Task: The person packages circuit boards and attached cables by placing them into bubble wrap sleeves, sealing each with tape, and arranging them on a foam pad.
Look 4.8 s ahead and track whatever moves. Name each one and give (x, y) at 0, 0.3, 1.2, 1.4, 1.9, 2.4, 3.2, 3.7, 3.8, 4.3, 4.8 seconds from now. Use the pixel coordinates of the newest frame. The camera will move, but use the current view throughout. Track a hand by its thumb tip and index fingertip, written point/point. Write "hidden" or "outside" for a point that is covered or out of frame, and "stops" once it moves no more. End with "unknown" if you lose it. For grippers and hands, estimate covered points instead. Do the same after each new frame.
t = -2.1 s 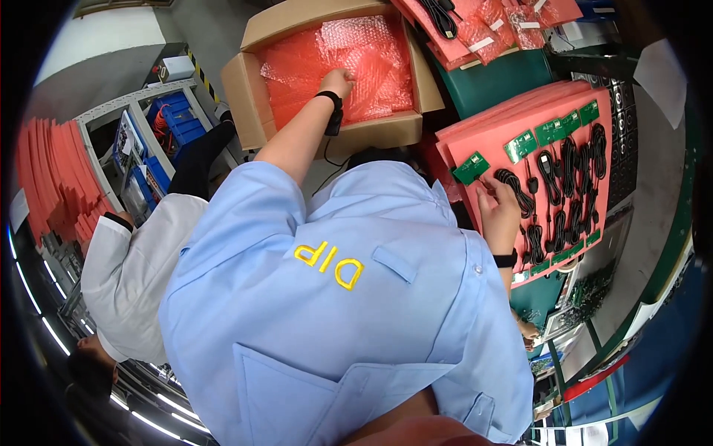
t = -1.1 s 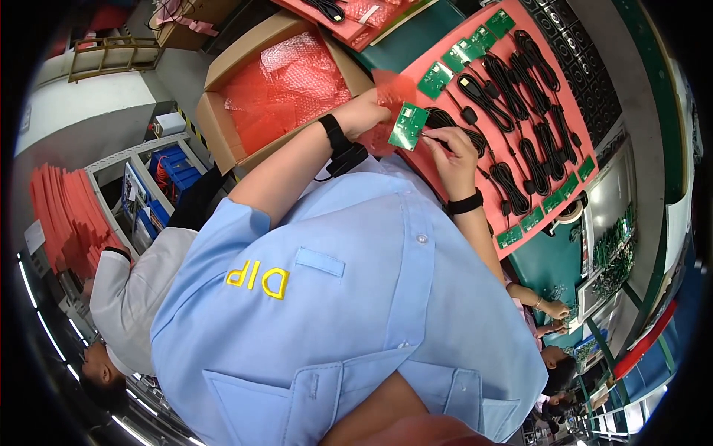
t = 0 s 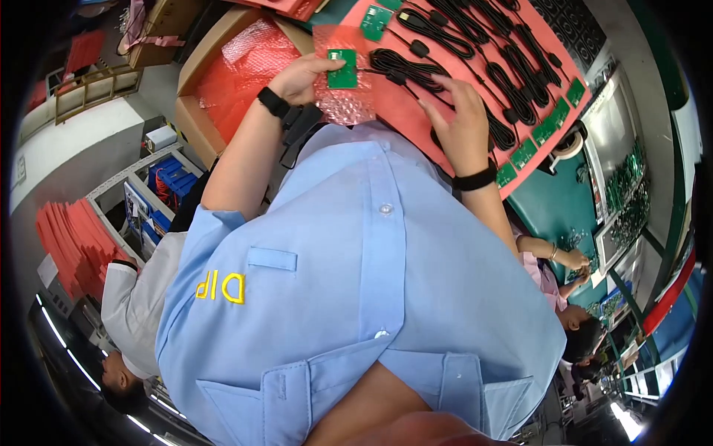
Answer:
green circuit board with black cable: (342, 69) (339, 70) (346, 74) (344, 74) (345, 68) (335, 64) (349, 59) (356, 57) (358, 59) (357, 70) (354, 56)
pink bubble wrap sleeve: (342, 78) (339, 78) (344, 75) (342, 76) (345, 68) (335, 64) (347, 59) (354, 58) (354, 60) (355, 70) (354, 56)
strip of white tape: hidden hidden hidden hidden hidden hidden (471, 136) (354, 70) (351, 64) (357, 67) (353, 57)
left hand: (344, 63)/(358, 63) (340, 62)/(352, 63) (341, 66)/(357, 53) (343, 68)/(359, 57) (337, 61)/(349, 59) (324, 58)/(331, 55) (344, 59)/(348, 52) (351, 62)/(355, 52) (353, 60)/(357, 54) (361, 59)/(362, 61) (306, 38)/(299, 31)
right hand: (430, 101)/(436, 76) (458, 156)/(461, 132) (361, 73)/(365, 55) (363, 59)/(360, 31) (396, 93)/(382, 77) (558, 163)/(550, 164) (479, 127)/(478, 111) (355, 73)/(385, 44) (360, 78)/(383, 46) (358, 82)/(355, 69) (386, 40)/(393, 32)

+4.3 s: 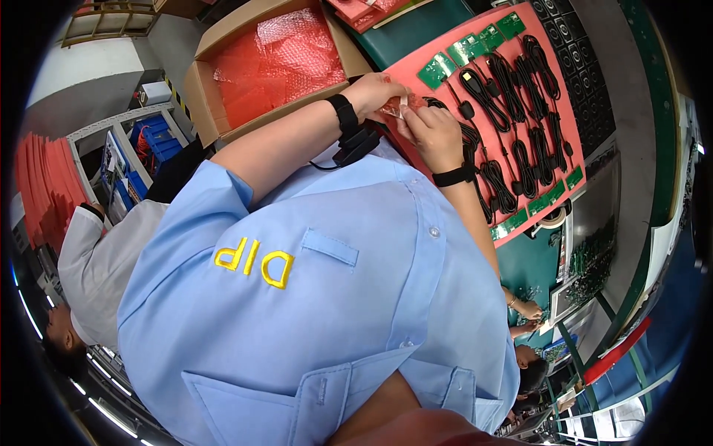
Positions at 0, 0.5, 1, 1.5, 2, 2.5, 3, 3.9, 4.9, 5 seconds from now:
green circuit board with black cable: (401, 106) (402, 92) stops
green circuit board with black cable: (437, 70) (437, 70) (452, 78) (475, 83) (472, 85) (482, 94) (458, 109) (429, 87) (429, 93) (408, 80)
pink bubble wrap sleeve: (399, 106) (402, 92) stops
pink bubble wrap sleeve: hidden hidden hidden hidden (236, 83) (261, 41) (447, 77) (430, 77) (426, 91) (407, 78)
left hand: (404, 93)/(402, 94) (356, 52)/(351, 42) (294, 64)/(288, 64) (282, 73)/(278, 68) (248, 94)/(245, 93) (247, 45)/(251, 44) (433, 64)/(438, 62) (431, 81)/(439, 81) (431, 82)/(434, 82) (417, 76)/(422, 75)
right hand: (403, 121)/(405, 109) (441, 91)/(449, 85) (459, 94)/(467, 94) (476, 96)/(483, 93) (473, 96)/(478, 95) (481, 106)/(484, 103) (466, 115)/(470, 109) (444, 123)/(448, 108) (460, 137)/(456, 123) (517, 180)/(523, 169)

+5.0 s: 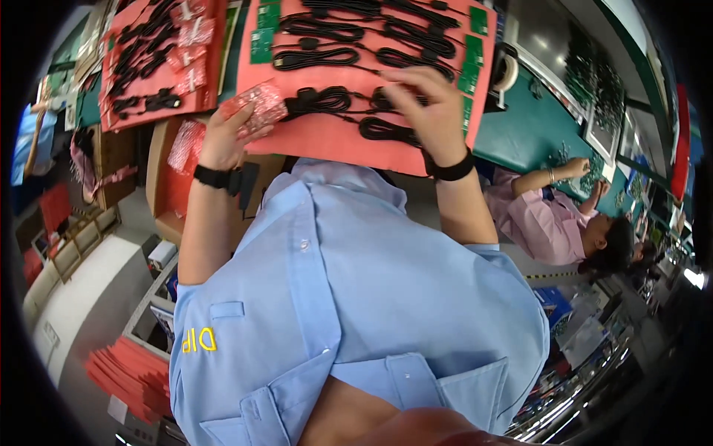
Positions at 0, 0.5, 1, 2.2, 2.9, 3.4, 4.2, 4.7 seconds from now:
green circuit board with black cable: (256, 109) (255, 101) (261, 99) (258, 99) (258, 88) (264, 89) (264, 89) hidden
green circuit board with black cable: (262, 46) (262, 46) (262, 46) (262, 46) (262, 46) (278, 42) (312, 48) (273, 76)
pink bubble wrap sleeve: (254, 109) (253, 100) (258, 100) (258, 99) (258, 88) (264, 89) (264, 89) hidden
pink bubble wrap sleeve: hidden hidden hidden hidden hidden (221, 149) (199, 135) (274, 83)
strip of white tape: hidden (509, 107) (531, 122) (267, 97) (272, 85) (272, 87) (272, 87) hidden
left hand: (250, 105)/(258, 98) (246, 102)/(251, 96) (252, 98)/(259, 92) (266, 100)/(272, 93) (227, 113)/(222, 104) (227, 153)/(226, 160) (193, 148)/(190, 134) (261, 89)/(268, 60)
right hand: (395, 91)/(391, 76) (513, 104)/(504, 105) (524, 127)/(522, 121) (273, 110)/(251, 74) (280, 92)/(259, 62) (288, 55)/(297, 35) (325, 52)/(324, 47) (298, 76)/(296, 68)

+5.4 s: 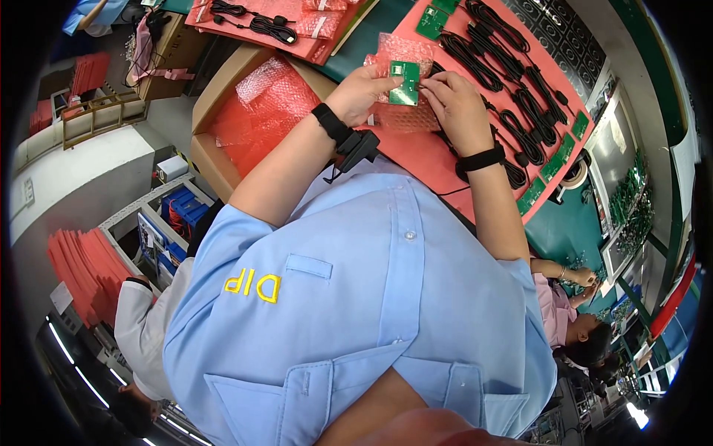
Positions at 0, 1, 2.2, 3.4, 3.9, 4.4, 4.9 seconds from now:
green circuit board with black cable: (403, 84) (409, 90) (385, 76) (401, 86) (411, 49) (407, 53) (407, 53)
green circuit board with black cable: (432, 22) (432, 22) (432, 22) (432, 22) (432, 22) (459, 27) (469, 21)
pink bubble wrap sleeve: (403, 84) (409, 90) (385, 76) (399, 84) (411, 49) stops
strip of white tape: hidden hidden (549, 196) (418, 85) (414, 49) (402, 51) (402, 51)
left hand: (399, 76)/(410, 74) (403, 72)/(419, 70) (381, 66)/(386, 60) (417, 90)/(425, 82) (346, 66)/(335, 59) (257, 146)/(256, 142) (241, 145)/(241, 144)
right hand: (431, 94)/(431, 85) (429, 97)/(423, 90) (539, 199)/(536, 198) (431, 96)/(431, 65) (425, 53)/(428, 33) (471, 34)/(475, 32) (479, 31)/(483, 32)

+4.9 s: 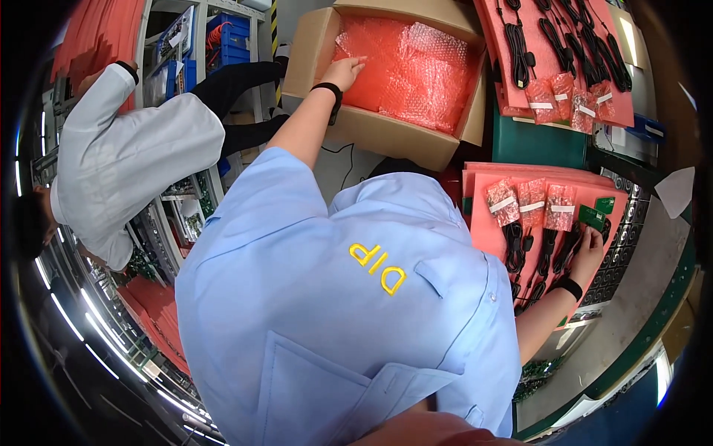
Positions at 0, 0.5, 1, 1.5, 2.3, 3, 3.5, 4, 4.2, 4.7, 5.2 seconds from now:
green circuit board with black cable: (592, 219) (570, 256) (570, 243) (581, 241) (583, 234) (575, 230) (575, 224) (568, 248) (568, 237) stops
pink bubble wrap sleeve: (359, 54) (498, 126) (578, 195) (581, 189) (587, 175) (587, 172) (585, 173) (560, 210) (562, 211) (562, 217) (559, 217)
left hand: (362, 64)/(360, 62) (525, 103)/(526, 108) (586, 217)/(579, 222) (597, 208)/(591, 205) (594, 190)/(588, 190) (587, 187)/(582, 193) (584, 189)/(579, 192) (562, 213)/(563, 223) (558, 219)/(562, 229) (566, 231)/(568, 233) (565, 228)/(569, 229)
right hand: (587, 229)/(587, 229) (568, 262)/(571, 260) (560, 249)/(566, 245) (570, 246)/(575, 244) (573, 241)/(579, 240) (568, 236)/(572, 235) (567, 231)/(571, 229) (560, 259)/(563, 256) (562, 251)/(565, 249) (560, 245)/(564, 245) (563, 256)/(569, 254)

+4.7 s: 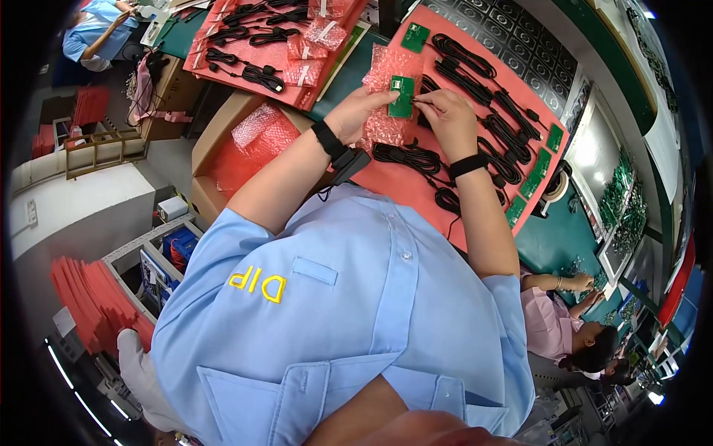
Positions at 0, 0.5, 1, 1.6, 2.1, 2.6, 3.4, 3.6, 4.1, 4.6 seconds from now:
green circuit board with black cable: (401, 97) (401, 96) (404, 100) (404, 108) (412, 111) (407, 114) (403, 118) (425, 116) (397, 100) (395, 100)
pink bubble wrap sleeve: (392, 94) (399, 96) (401, 94) (402, 106) (409, 111) (407, 114) (403, 118) (425, 116) (397, 100) (395, 100)
strip of white tape: hidden hidden hidden hidden hidden hidden hidden hidden (542, 198) (530, 221)
left hand: (395, 97)/(407, 93) (399, 94)/(412, 89) (400, 103)/(409, 89) (398, 113)/(408, 91) (401, 114)/(409, 95) (397, 112)/(397, 107) (402, 101)/(414, 99) (413, 106)/(419, 102) (387, 99)/(391, 94) (387, 99)/(390, 96)
right hand: (420, 106)/(423, 101) (427, 107)/(428, 98) (416, 121)/(416, 112) (408, 120)/(415, 101) (422, 110)/(418, 96) (434, 112)/(426, 109) (432, 123)/(419, 111) (471, 139)/(467, 124) (549, 201)/(541, 202) (534, 221)/(532, 220)

